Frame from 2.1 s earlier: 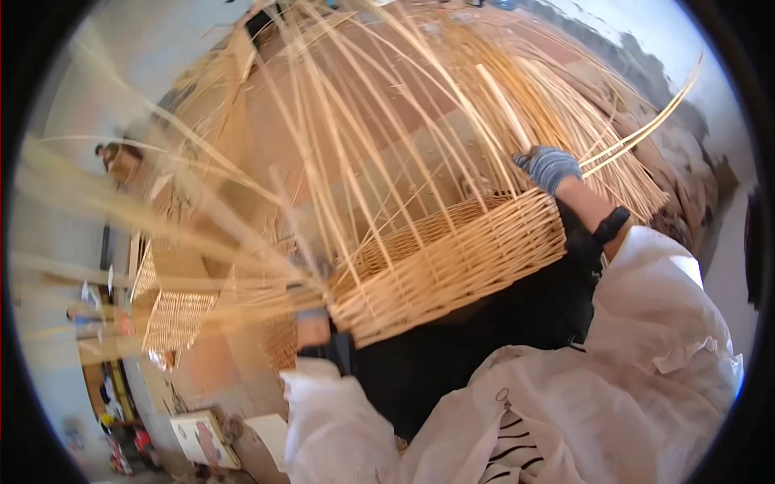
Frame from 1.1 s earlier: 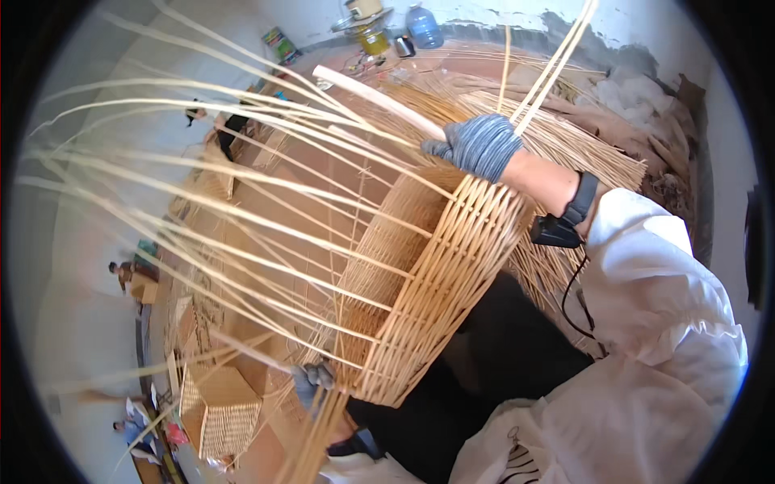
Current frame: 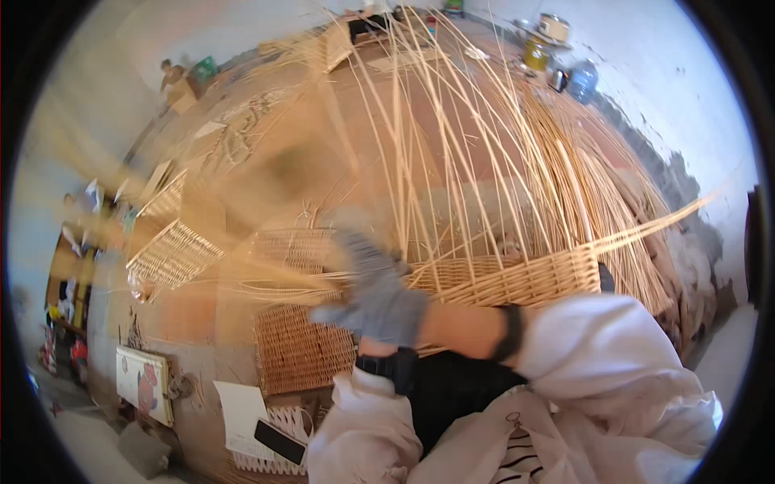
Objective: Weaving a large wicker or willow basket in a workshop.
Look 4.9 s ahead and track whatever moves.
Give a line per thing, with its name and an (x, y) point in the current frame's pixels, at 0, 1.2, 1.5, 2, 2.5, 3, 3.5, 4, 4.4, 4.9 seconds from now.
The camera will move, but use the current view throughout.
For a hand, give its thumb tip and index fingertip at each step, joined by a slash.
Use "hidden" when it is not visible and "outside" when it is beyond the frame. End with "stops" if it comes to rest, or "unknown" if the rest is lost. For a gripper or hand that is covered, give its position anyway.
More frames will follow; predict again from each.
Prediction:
unfinished rectangular wicker basket: (503, 281) (416, 337) (421, 338) (468, 271) (453, 273) (507, 250) (545, 263) (528, 254) (492, 271) (540, 265)
left hand: (378, 256)/(393, 253) (384, 319)/(366, 308) (366, 309)/(363, 295) (406, 263)/(392, 265) (403, 253)/(394, 263) (490, 279)/(469, 221) (509, 293)/(497, 253) (477, 218)/(465, 200) (472, 248)/(456, 255) (522, 248)/(492, 221)
right hand: (347, 309)/(348, 247) (328, 318)/(350, 306) (332, 323)/(338, 304) (482, 227)/(482, 222) (419, 171)/(423, 165) (507, 200)/(509, 202) (545, 241)/(546, 245) (546, 213)/(549, 216) (459, 176)/(460, 159) (571, 199)/(564, 188)

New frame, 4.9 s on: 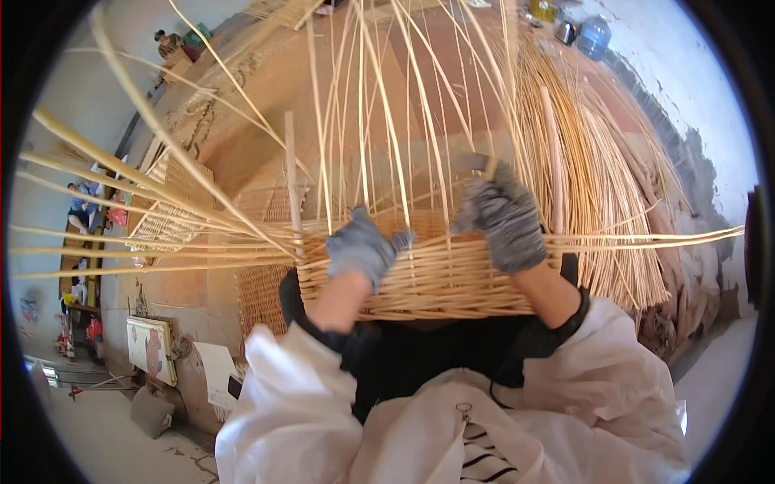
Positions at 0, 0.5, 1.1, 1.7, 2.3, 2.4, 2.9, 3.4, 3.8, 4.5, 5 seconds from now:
unfinished rectangular wicker basket: (430, 272) (453, 257) (440, 249) (485, 251) (447, 258) (446, 247) (351, 296) (346, 282) (387, 266) (419, 246) (485, 236)
left hand: (421, 243)/(382, 210) (471, 227)/(439, 189) (494, 233)/(466, 194) (533, 213)/(503, 206) (552, 232)/(523, 224) (555, 244)/(526, 214) (291, 272)/(277, 251) (289, 278)/(282, 256) (374, 268)/(345, 234) (481, 241)/(450, 197) (495, 198)/(475, 190)
right hand: (480, 188)/(474, 170) (529, 199)/(529, 201) (485, 154)/(475, 139) (626, 197)/(626, 194) (542, 139)/(547, 114) (564, 192)/(559, 169) (284, 253)/(283, 244) (389, 227)/(392, 228) (362, 160)/(364, 150) (439, 146)/(447, 127) (601, 183)/(594, 172)

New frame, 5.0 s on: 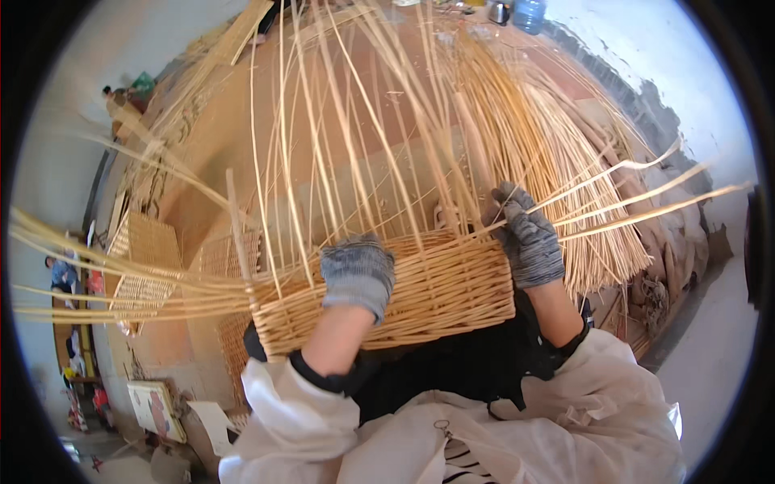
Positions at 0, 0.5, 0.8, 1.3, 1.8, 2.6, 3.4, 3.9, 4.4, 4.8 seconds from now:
unfinished rectangular wicker basket: (387, 293) (401, 304) (399, 289) (369, 299) (376, 312) (392, 296) (383, 294) (340, 314) (291, 335) (244, 391)
left hand: (388, 249)/(368, 243) (427, 206)/(434, 209) (403, 287)/(403, 282) (426, 256)/(415, 255) (429, 245)/(410, 251) (381, 187)/(381, 172) (468, 286)/(435, 233) (420, 204)/(406, 199) (194, 311)/(204, 302) (196, 339)/(203, 334)
right hand: (511, 202)/(501, 189) (514, 220)/(502, 216) (532, 204)/(524, 198) (465, 180)/(459, 166) (408, 139)/(402, 90) (546, 166)/(528, 175) (458, 147)/(460, 104) (457, 268)/(464, 257) (242, 311)/(211, 277) (189, 384)/(204, 370)

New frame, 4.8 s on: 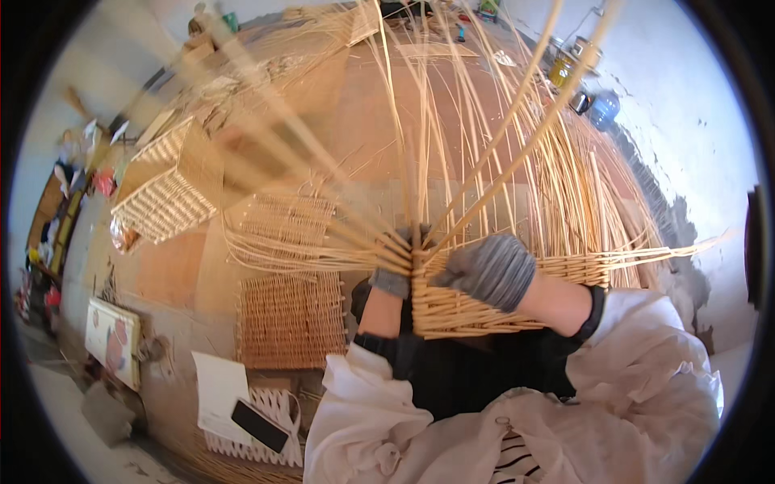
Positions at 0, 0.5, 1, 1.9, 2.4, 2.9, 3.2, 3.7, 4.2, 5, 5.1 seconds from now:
unfinished rectangular wicker basket: (496, 296) (484, 304) (518, 283) (517, 271) (576, 265) (575, 256) (566, 286) (569, 274) (571, 264) (578, 262) (581, 262)
left hand: (393, 234)/(411, 231) (394, 224)/(418, 219) (425, 218)/(436, 217) (471, 238)/(455, 234) (539, 238)/(525, 216) (547, 210)/(532, 207) (547, 263)/(537, 265) (571, 229)/(537, 230) (606, 263)/(592, 239) (623, 273)/(610, 246) (625, 272)/(612, 247)
right hand: (441, 265)/(461, 258) (404, 267)/(412, 261) (538, 238)/(531, 240) (515, 160)/(506, 162) (573, 215)/(573, 218) (593, 216)/(592, 215) (544, 194)/(536, 182) (634, 214)/(627, 210) (599, 191)/(599, 179) (654, 236)/(646, 231) (656, 238)/(649, 234)

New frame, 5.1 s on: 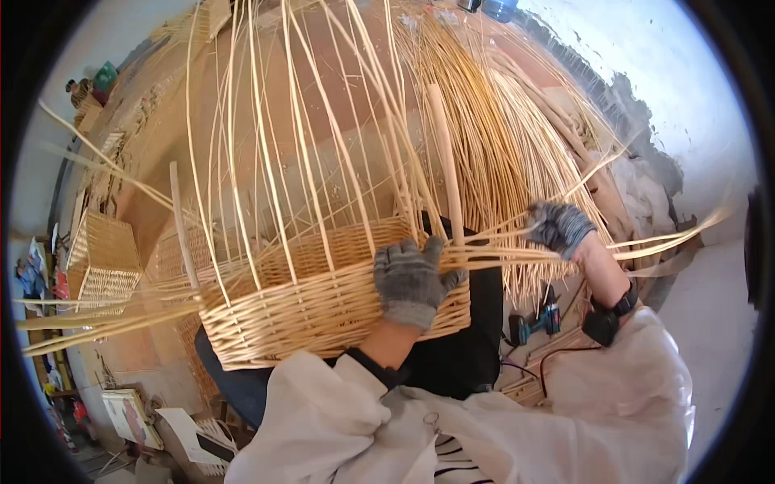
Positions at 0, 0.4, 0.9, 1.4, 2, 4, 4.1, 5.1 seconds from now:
unfinished rectangular wicker basket: (337, 300) (362, 288) (320, 289) (373, 280) (239, 345) (264, 324) (283, 323) (318, 307)
left hand: (457, 275)/(423, 237) (469, 195)/(455, 207) (527, 214)/(510, 221) (404, 162)/(398, 167) (187, 352)/(175, 339) (253, 312)/(229, 295) (251, 312)/(241, 306) (422, 272)/(386, 224)
right hand: (531, 185)/(516, 179) (556, 163)/(542, 171) (425, 212)/(422, 202) (442, 228)/(454, 214) (192, 301)/(189, 281) (231, 210)/(238, 194) (270, 232)/(269, 216) (393, 192)/(389, 168)

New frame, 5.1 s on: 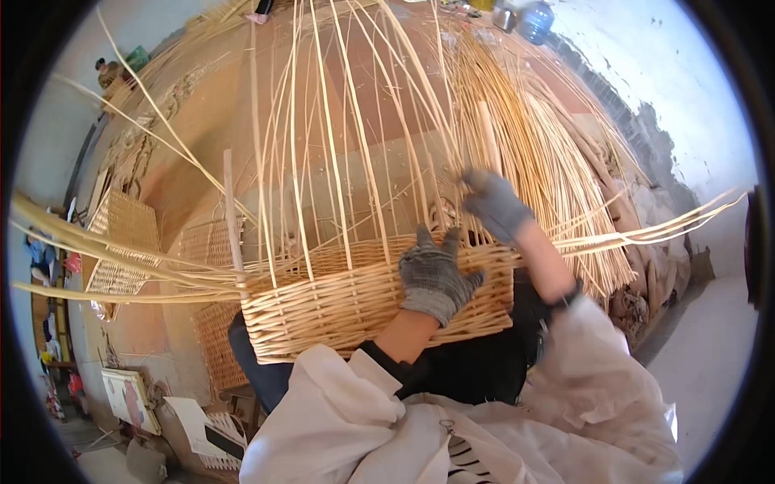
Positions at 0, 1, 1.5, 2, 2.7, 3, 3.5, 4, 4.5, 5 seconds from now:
unfinished rectangular wicker basket: (375, 300) (281, 329) (233, 394) (231, 400) (279, 335) (287, 318) (337, 364) (271, 352) (290, 325) (324, 325)
left hand: (480, 274)/(449, 226) (199, 322)/(209, 316) (190, 353)/(194, 340) (217, 356)/(212, 347) (184, 280)/(210, 267) (232, 295)/(222, 281) (256, 335)/(231, 305) (223, 322)/(224, 295) (240, 293)/(229, 286) (184, 330)/(153, 327)
right hand: (460, 197)/(456, 174) (146, 378)/(136, 339) (170, 372)/(195, 362) (128, 375)/(143, 362) (299, 271)/(304, 273) (302, 255)/(304, 255) (357, 326)/(364, 315) (229, 298)/(228, 295) (247, 223)/(244, 195) (352, 235)/(354, 239)

